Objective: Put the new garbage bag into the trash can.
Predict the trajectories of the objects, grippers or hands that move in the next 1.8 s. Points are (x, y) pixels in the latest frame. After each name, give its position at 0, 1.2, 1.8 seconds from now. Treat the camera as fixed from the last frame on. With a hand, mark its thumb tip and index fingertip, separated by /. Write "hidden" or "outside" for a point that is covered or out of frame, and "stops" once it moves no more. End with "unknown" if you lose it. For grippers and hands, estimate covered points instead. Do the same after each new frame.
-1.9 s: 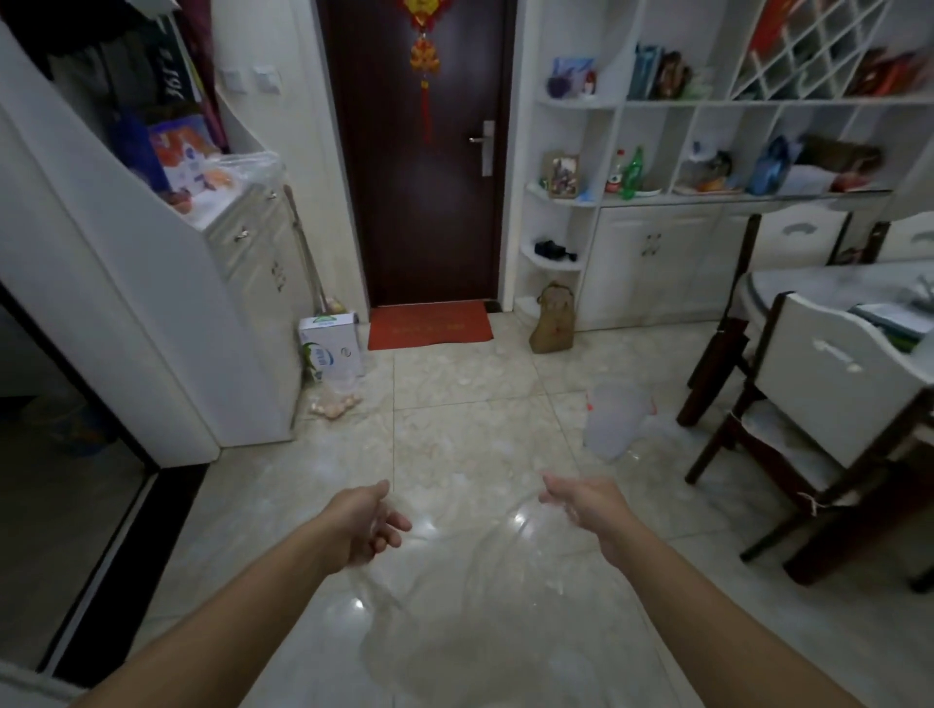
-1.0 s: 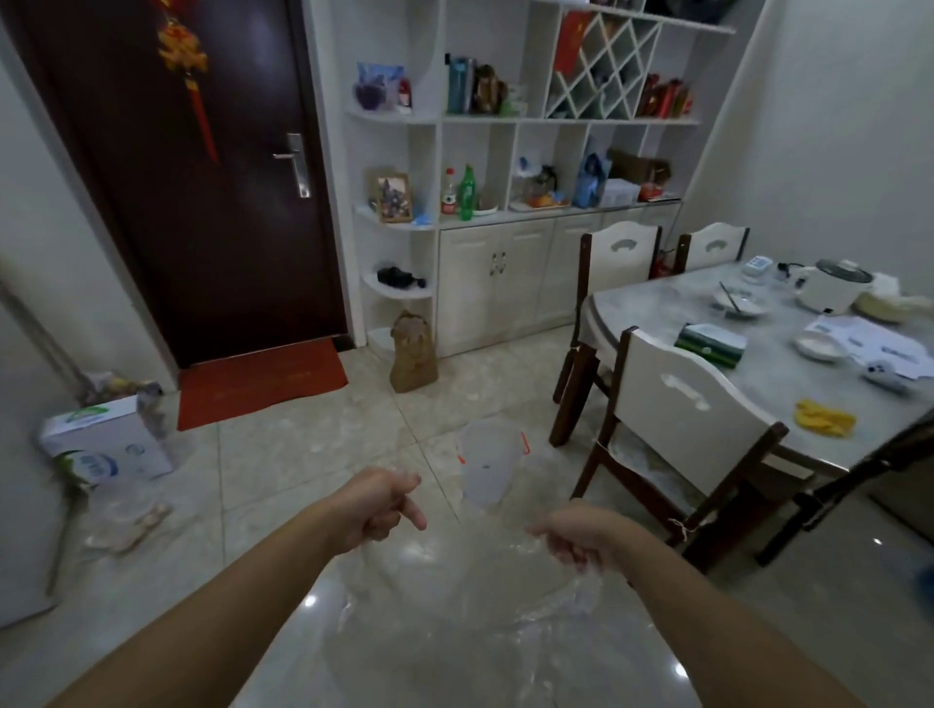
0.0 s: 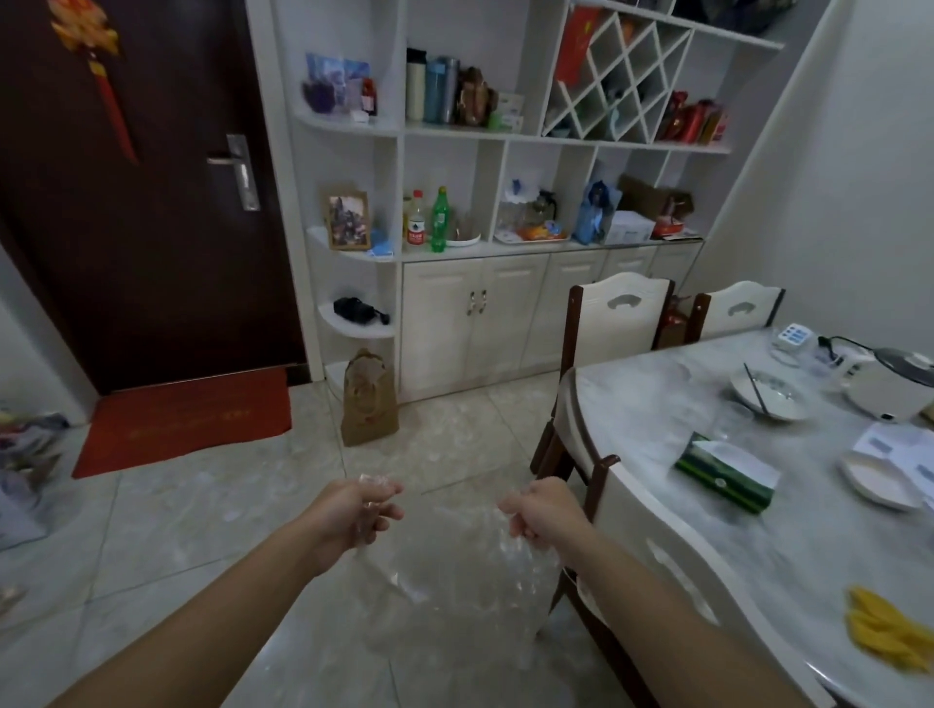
clear plastic garbage bag: (452, 577) (481, 422) (465, 411)
left hand: (393, 491)/(402, 495) (442, 400)/(437, 379) (432, 374)/(437, 355)
right hand: (501, 504)/(507, 517) (517, 378)/(522, 383) (423, 452)/(423, 426)

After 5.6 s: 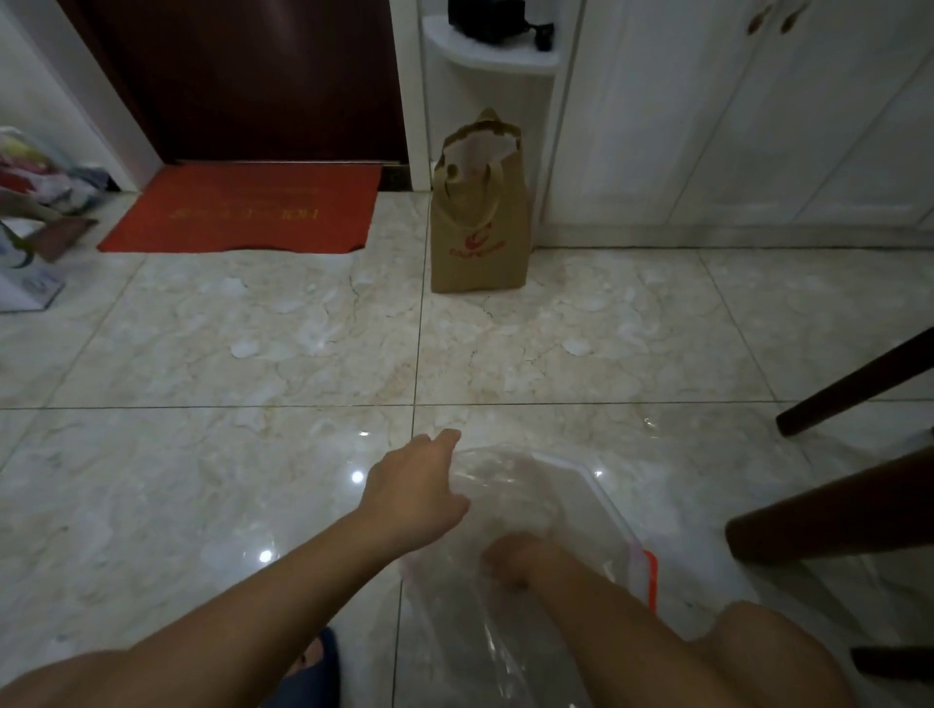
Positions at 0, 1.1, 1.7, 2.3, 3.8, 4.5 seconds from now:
clear plastic garbage bag: (489, 562) (508, 535) (512, 522) (517, 512) (519, 526) (519, 527)
left hand: (469, 493)/(460, 421) (435, 461)/(430, 473) (457, 447)/(435, 427) (435, 436)/(441, 387) (401, 566)/(435, 564) (387, 504)/(410, 519)
right hand: (508, 578)/(500, 556) (503, 544)/(501, 531) (504, 520)/(511, 519) (464, 602)/(497, 547) (632, 688)/(628, 631) (645, 512)/(636, 504)

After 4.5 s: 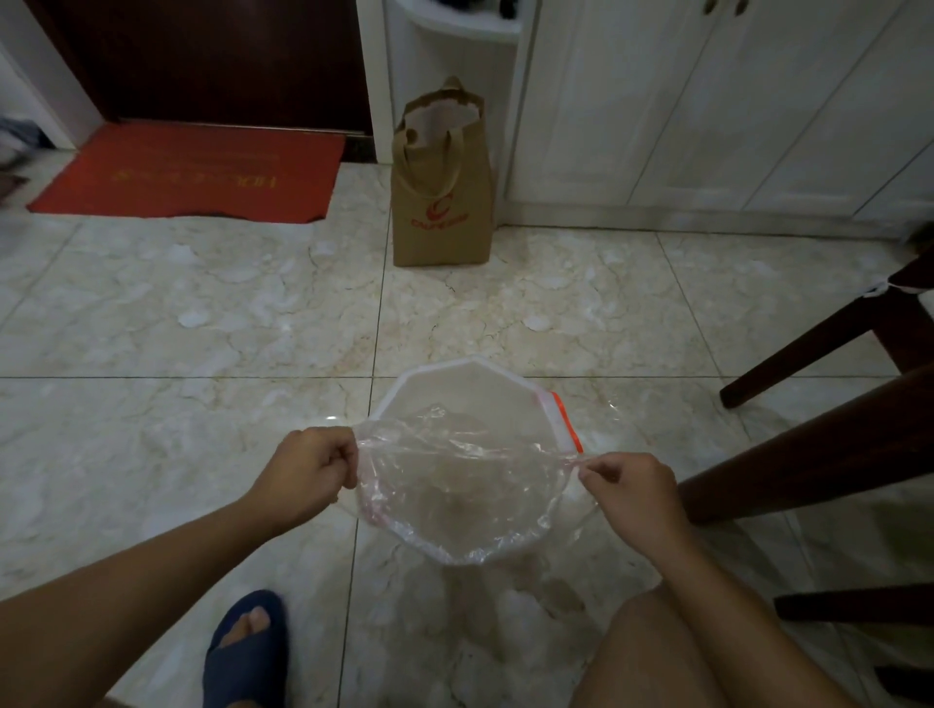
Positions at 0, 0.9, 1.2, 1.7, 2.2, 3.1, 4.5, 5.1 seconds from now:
clear plastic garbage bag: (464, 482) (469, 473) (469, 470) (466, 464) (463, 456) (459, 466) stops
left hand: (332, 461)/(354, 475) (385, 405)/(384, 398) (385, 392)/(381, 399) (407, 359)/(412, 360) (406, 363)/(412, 366) (424, 355)/(424, 363) (385, 418)/(381, 419) (353, 454)/(358, 462)
right hand: (585, 466)/(578, 460) (580, 438)/(567, 436) (573, 424)/(600, 439) (554, 399)/(549, 379) (550, 382)/(535, 387) (528, 377)/(530, 387) (575, 434)/(567, 440) (564, 426)/(555, 451)

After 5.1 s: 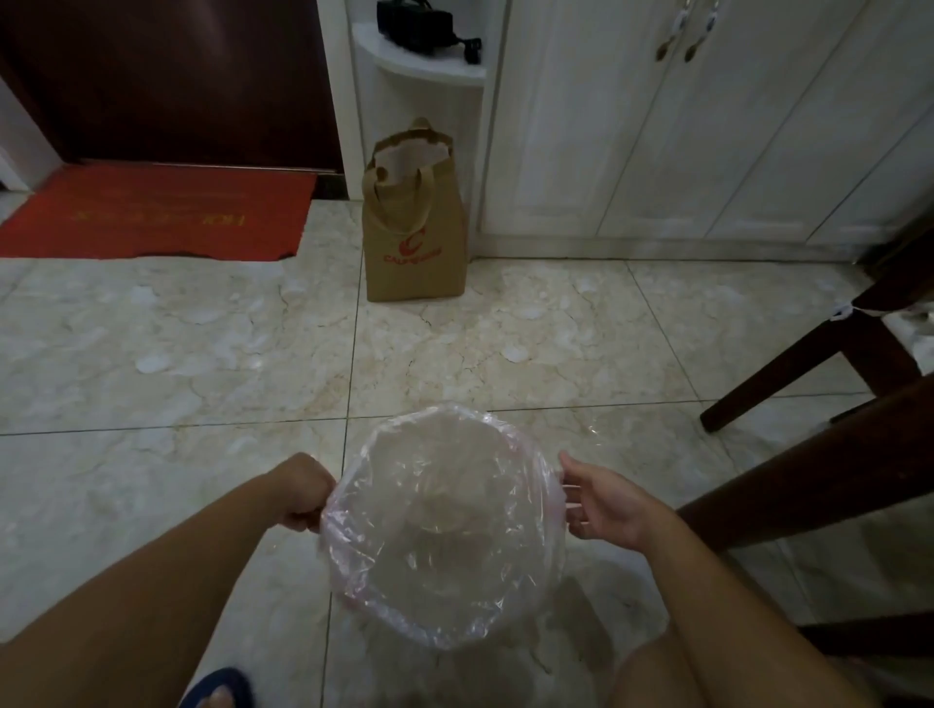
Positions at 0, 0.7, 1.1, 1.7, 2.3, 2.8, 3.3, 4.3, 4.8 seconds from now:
left hand: (326, 508)/(330, 518) (323, 544)/(328, 558) (327, 467)/(325, 476) (419, 426)/(421, 423) (403, 608)/(387, 539) (456, 580)/(468, 511) (443, 594)/(458, 515) (387, 510)/(394, 418) (362, 427)/(362, 446)
right hand: (549, 465)/(542, 492) (554, 497)/(546, 507) (546, 489)/(538, 490) (589, 441)/(586, 424) (520, 479)/(524, 415) (521, 485)/(525, 412) (519, 479)/(523, 412) (526, 490)/(534, 429) (514, 466)/(525, 447)

